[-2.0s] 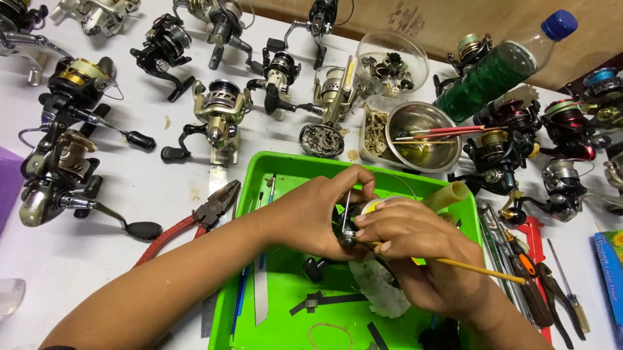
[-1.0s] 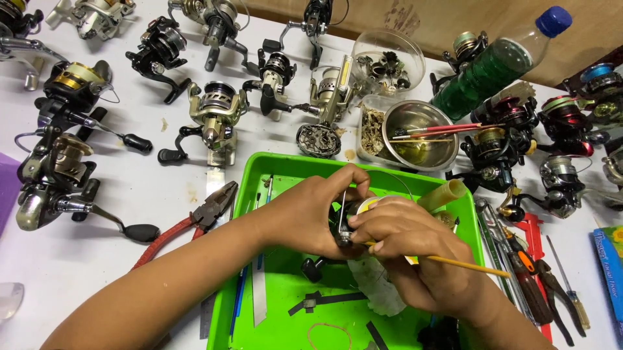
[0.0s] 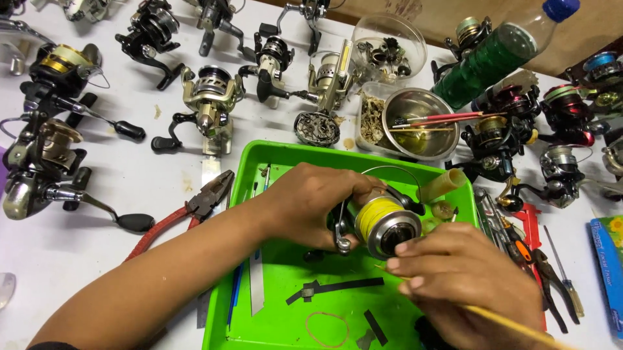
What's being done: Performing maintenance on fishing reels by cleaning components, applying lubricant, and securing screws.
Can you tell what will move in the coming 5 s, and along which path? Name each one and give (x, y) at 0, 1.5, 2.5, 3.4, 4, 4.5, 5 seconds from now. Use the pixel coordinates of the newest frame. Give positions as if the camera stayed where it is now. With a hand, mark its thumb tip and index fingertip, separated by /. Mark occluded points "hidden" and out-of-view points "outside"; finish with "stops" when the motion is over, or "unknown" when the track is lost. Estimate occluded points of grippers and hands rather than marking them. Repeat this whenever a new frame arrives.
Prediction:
spinning reel with yellow line: (375, 220) (372, 217) (372, 216) (377, 223) (352, 160) (442, 145) (523, 112)
thin wooden stick: (472, 308) (437, 296) (445, 292) (490, 302) (440, 304) (404, 305) (404, 305)
left hand: (358, 237)/(375, 190) (361, 242)/(381, 188) (358, 247)/(374, 192) (365, 245)/(371, 205) (351, 193)/(320, 141) (442, 150)/(510, 137) (421, 150)/(365, 3)
right hand: (408, 291)/(409, 287) (384, 273)/(382, 276) (387, 271)/(387, 275) (416, 294)/(415, 297) (419, 293)/(411, 244) (409, 214)/(494, 104) (593, 152)/(577, 83)

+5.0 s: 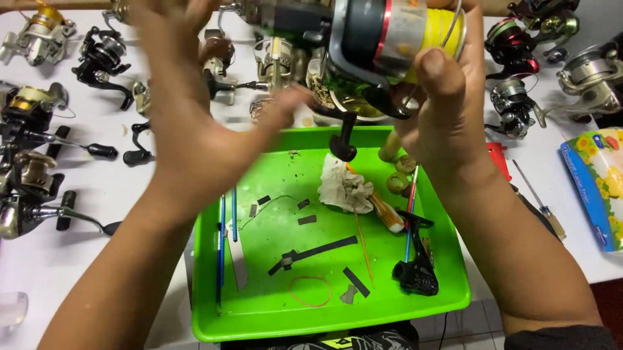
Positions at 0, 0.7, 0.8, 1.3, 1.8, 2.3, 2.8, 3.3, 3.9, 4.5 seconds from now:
spinning reel with yellow line: (380, 41) (289, 101) (279, 92) (272, 107) (271, 109) (274, 111) (274, 112) (273, 112) (280, 119) (281, 126)
crumpled white tissue: (346, 186) (346, 186) (346, 186) (342, 181) (345, 174) (324, 173) (300, 167) (302, 167) (309, 174) (308, 191)
left hand: (299, 92)/outside (243, 108)/(241, 92) (233, 101)/(232, 86) (236, 112)/(233, 101) (235, 116)/(231, 106) (240, 121)/(235, 113) (239, 120)/(235, 114) (238, 120)/(235, 115) (244, 118)/(240, 109) (242, 122)/(246, 113)
right hand: (421, 56)/(427, 5) (359, 147)/(347, 16) (361, 102)/(380, 17) (366, 190)/(366, 183) (364, 181)/(355, 174) (341, 155)/(334, 143) (305, 140)/(302, 128) (304, 160)/(310, 137) (318, 147)/(321, 131) (321, 164)/(313, 152)

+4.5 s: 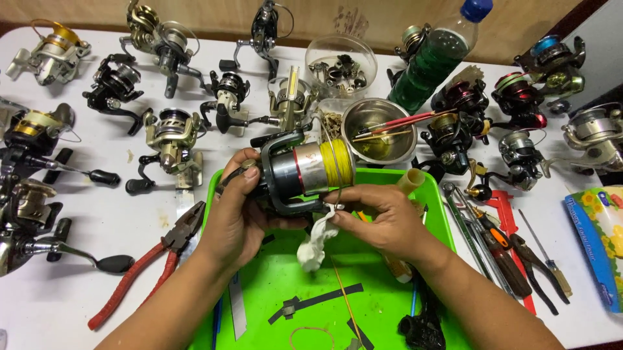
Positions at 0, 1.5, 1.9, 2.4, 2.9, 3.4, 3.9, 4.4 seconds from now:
left hand: (257, 168)/(259, 156) (252, 169)/(255, 156) (251, 169)/(252, 156) (254, 170)/(252, 154) (258, 170)/(253, 155) (256, 169)/(252, 155) (253, 169)/(245, 155) (252, 173)/(238, 158)
right hand: (333, 213)/(325, 200) (335, 215)/(322, 203) (339, 212)/(323, 198) (326, 216)/(319, 204) (330, 217)/(321, 200) (326, 209)/(324, 196) (333, 198)/(326, 184) (325, 208)/(329, 209)

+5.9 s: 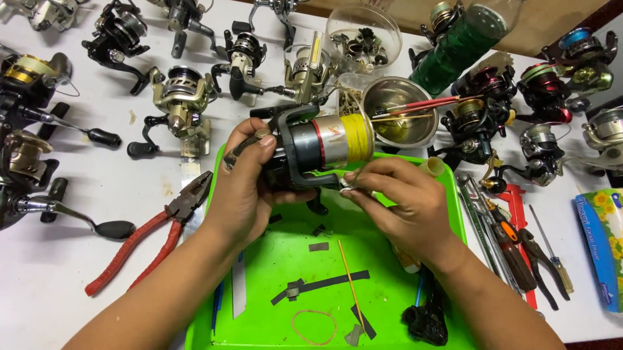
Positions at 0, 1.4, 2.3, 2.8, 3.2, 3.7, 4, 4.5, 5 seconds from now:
spinning reel with yellow line: (312, 145) (311, 144) (310, 143) (298, 134) (292, 128) stops
thin wooden stick: (351, 284) (351, 284) (351, 284) (351, 284) (351, 284) (351, 284) (355, 309) (340, 259) hidden
crumpled white tissue: (349, 190) (350, 197) (344, 215) (374, 176) (393, 228) (353, 233) stops
left hand: (271, 142)/(267, 134) (266, 139)/(265, 134) (266, 139)/(265, 134) (254, 140)/(252, 131) (245, 138)/(242, 122) stops
right hand: (345, 192)/(352, 184) (367, 174)/(368, 168) (361, 193)/(365, 183) (409, 160)/(399, 158) (390, 187)/(373, 160) (353, 250)/(355, 241) (340, 268)/(359, 269) (351, 267)/(363, 271) (382, 253)/(363, 240)

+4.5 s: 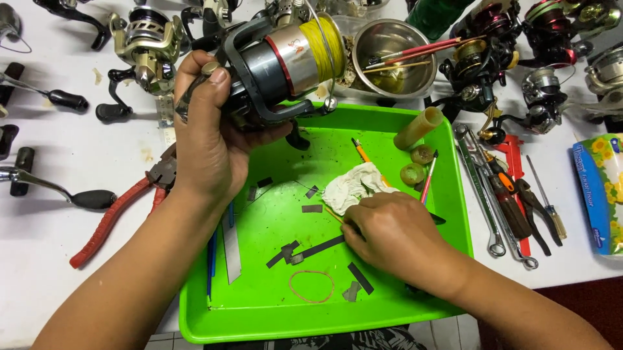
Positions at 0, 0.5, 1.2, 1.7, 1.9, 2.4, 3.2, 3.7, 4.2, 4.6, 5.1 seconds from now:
thin wooden stick: (337, 217) hidden hidden hidden hidden hidden hidden hidden hidden hidden (353, 141)
crumpled white tissue: (352, 187) (352, 187) (342, 190) (343, 190) (343, 191) (338, 202) (333, 198) (331, 157) (311, 133) (310, 146) (309, 149)
left hand: (222, 79)/(214, 63) (223, 79)/(215, 64) (223, 75)/(216, 66) (224, 76)/(216, 63) (224, 77)/(217, 65) (225, 75)/(217, 66) (229, 80)/(220, 71) (231, 81)/(220, 69) (223, 69)/(211, 61) (239, 83)/(209, 66) (219, 69)/(208, 60)
right hand: (348, 224)/(360, 228) (379, 207)/(360, 195) (338, 215)/(361, 215) (364, 214)/(351, 208) (344, 223)/(360, 221) (353, 218)/(366, 219) (363, 185)/(343, 180) (346, 144)/(338, 127) (320, 111)/(320, 113) (329, 111)/(319, 109) (359, 148)/(328, 105)

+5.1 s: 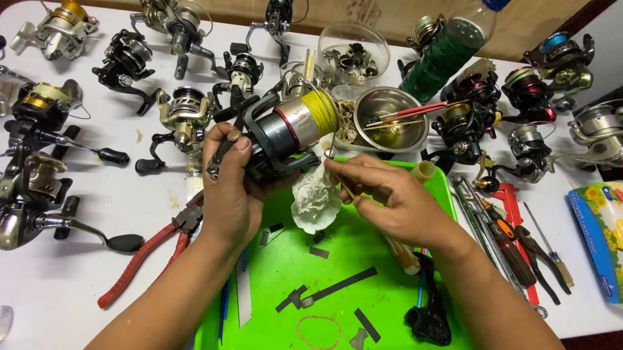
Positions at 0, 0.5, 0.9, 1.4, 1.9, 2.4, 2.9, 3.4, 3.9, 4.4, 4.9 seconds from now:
spinning reel with yellow line: (282, 131) (292, 137) (292, 140) (298, 145) (301, 149) (297, 148) (291, 141) (298, 145) stops
thin wooden stick: (352, 193) (366, 230) (375, 226) (384, 231) (388, 243) (392, 253) (404, 250) (389, 240) (370, 247) (374, 242) (376, 252)
crumpled white tissue: (315, 198) (322, 199) (312, 212) (325, 214) (331, 225) (329, 225) (330, 220) (324, 216) (322, 207) (326, 204) (319, 214)
left hand: (243, 137)/(234, 128) (252, 141)/(245, 133) (257, 142)/(240, 132) (255, 144)/(252, 136) (258, 154)/(257, 143) (253, 155)/(251, 142) (247, 154)/(242, 140) (258, 165)/(243, 144) (254, 159)/(239, 141) stops
right hand: (359, 198)/(331, 163) (344, 173)/(335, 175) (336, 175)/(331, 178) (346, 187)/(338, 194) (350, 205)/(340, 195) (343, 210)/(344, 203) (346, 207)/(347, 200) (346, 193)/(347, 189) (340, 190)/(332, 199) (343, 189)/(335, 196) (340, 194)/(330, 201)

